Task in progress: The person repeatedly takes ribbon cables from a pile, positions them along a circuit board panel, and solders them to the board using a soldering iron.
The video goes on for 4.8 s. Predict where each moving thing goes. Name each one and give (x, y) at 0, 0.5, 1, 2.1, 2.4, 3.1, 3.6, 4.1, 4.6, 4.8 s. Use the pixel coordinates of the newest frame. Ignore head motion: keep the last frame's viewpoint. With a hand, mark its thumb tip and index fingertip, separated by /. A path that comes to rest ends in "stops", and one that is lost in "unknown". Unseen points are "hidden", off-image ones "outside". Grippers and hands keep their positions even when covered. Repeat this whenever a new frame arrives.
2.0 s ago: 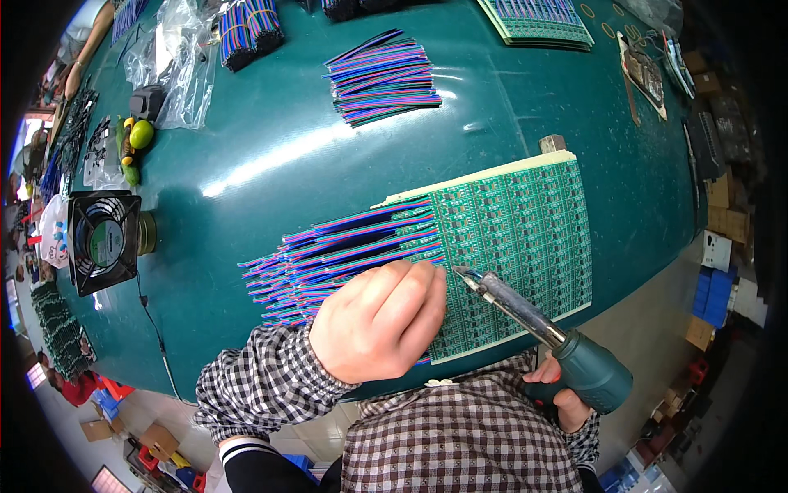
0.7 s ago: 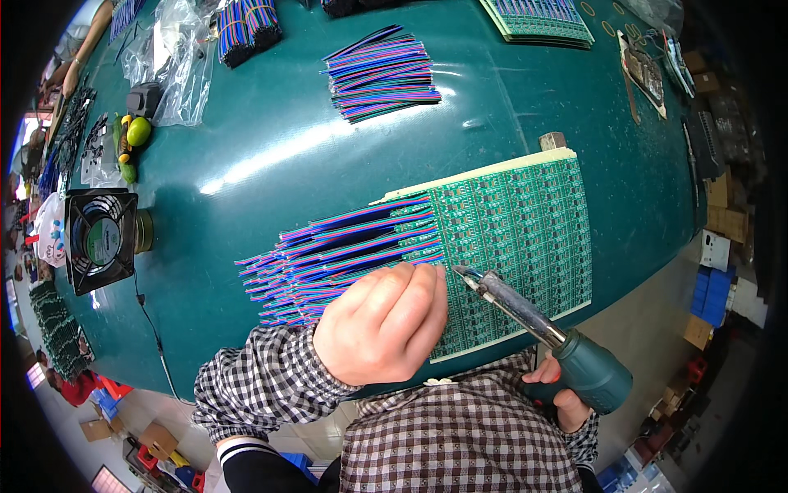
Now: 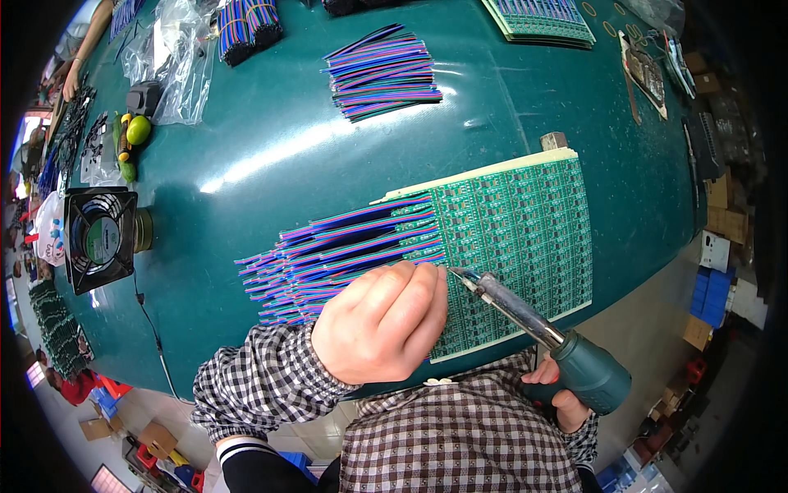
green soldering gun: (571, 352) (571, 353) (589, 340) (626, 296) (625, 313) (588, 350) (573, 354) stops
multicolored ribbon cable: hidden hidden hidden (387, 149) (453, 279) (438, 272) stops
right hand: (545, 401)/(547, 352) (544, 402)/(547, 351) (576, 392)/(553, 349) (631, 336)/(595, 300) (628, 359)/(592, 313) (576, 402)/(559, 348) (548, 404)/(552, 357) stops

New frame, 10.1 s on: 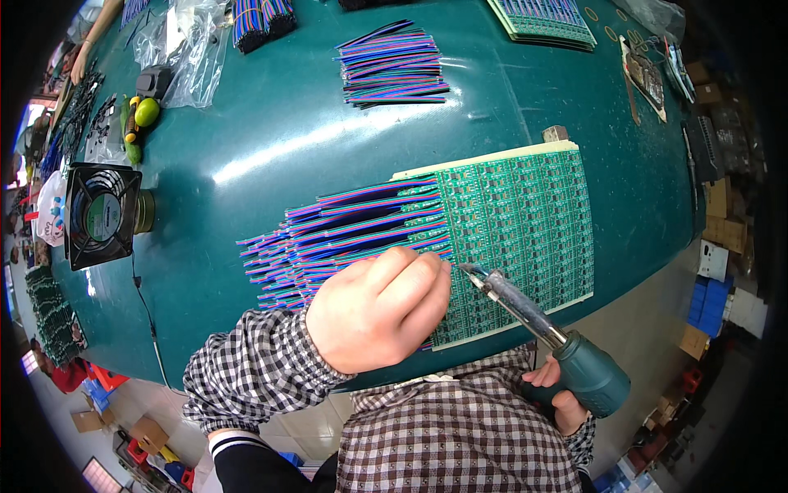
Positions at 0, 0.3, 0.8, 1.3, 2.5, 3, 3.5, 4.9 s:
green soldering gun: (571, 351) (570, 351) (575, 353) (608, 325) (630, 290) (629, 300) (619, 324) (574, 358)
multicolored ribbon cable: (446, 255) (445, 255) (445, 257) (433, 255) (393, 264) stops
multicolored ribbon cable: hidden hidden hidden hidden (428, 130) (414, 171) (445, 267) (446, 268)
left hand: (416, 303)/(445, 265) (415, 305)/(446, 264) (413, 306)/(446, 266) (412, 311)/(444, 269) (415, 127)/(406, 117) (389, 186)/(402, 164) (417, 313)/(446, 269) (419, 311)/(445, 277)
right hand: (546, 398)/(553, 346) (542, 400)/(552, 348) (547, 402)/(554, 350) (600, 373)/(568, 325) (637, 319)/(598, 293) (637, 328)/(598, 300) (621, 365)/(586, 325) (544, 407)/(553, 358)

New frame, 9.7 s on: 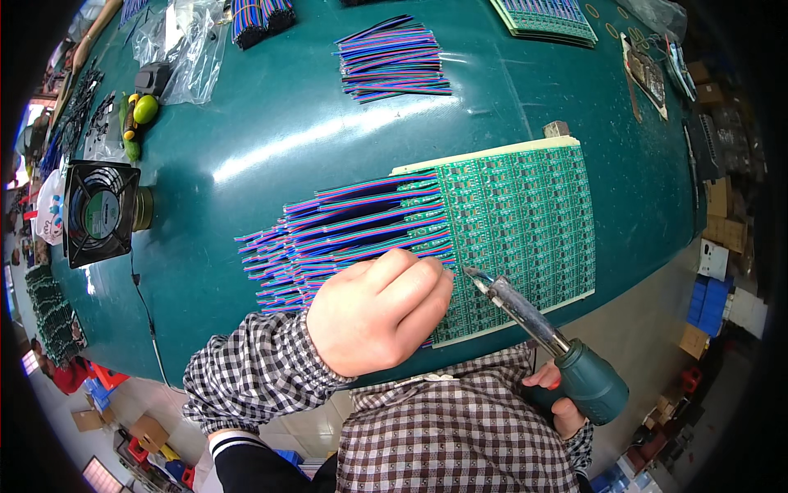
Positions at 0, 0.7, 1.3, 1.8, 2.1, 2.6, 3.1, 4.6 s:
green soldering gun: (574, 360) (708, 168) (594, 352) (575, 359) (572, 358) (571, 359) (576, 360) (577, 353)
multicolored ribbon cable: (448, 263) (424, 269) (445, 266) (449, 265) (448, 265) (447, 265) (447, 266) (454, 267)
left hand: (416, 314)/(447, 274) (406, 315)/(437, 283) (420, 307)/(448, 278) (423, 309)/(448, 281) (424, 306)/(446, 278) (423, 303)/(445, 280) (421, 305)/(447, 276) (435, 283)/(441, 273)
right hand: (548, 408)/(552, 362) (700, 155)/(694, 148) (589, 399)/(558, 360) (547, 408)/(549, 357) (544, 406)/(547, 360) (540, 407)/(548, 360) (550, 406)/(553, 361) (565, 404)/(548, 349)

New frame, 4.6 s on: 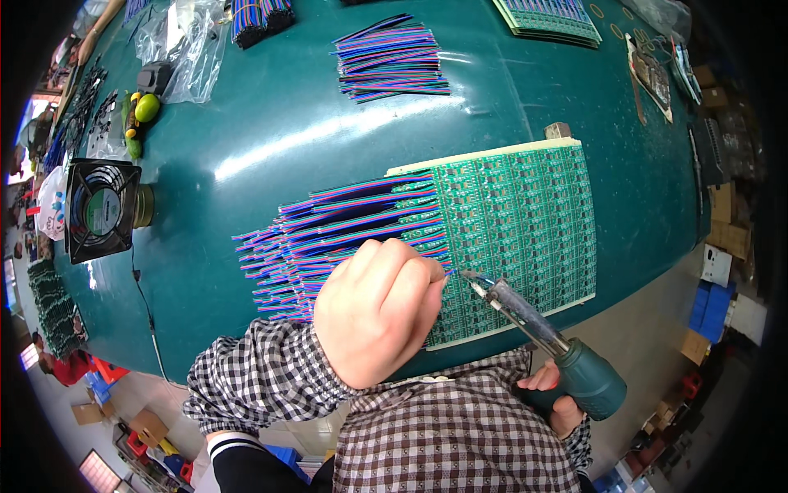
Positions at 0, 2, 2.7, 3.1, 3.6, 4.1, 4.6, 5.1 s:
right hand: (558, 410)/(544, 354) (540, 408)/(549, 358) (537, 408)/(542, 364) (539, 409)/(542, 368) (558, 409)/(543, 364) (559, 408)/(539, 365) (551, 413)/(547, 355) (542, 410)/(548, 363)

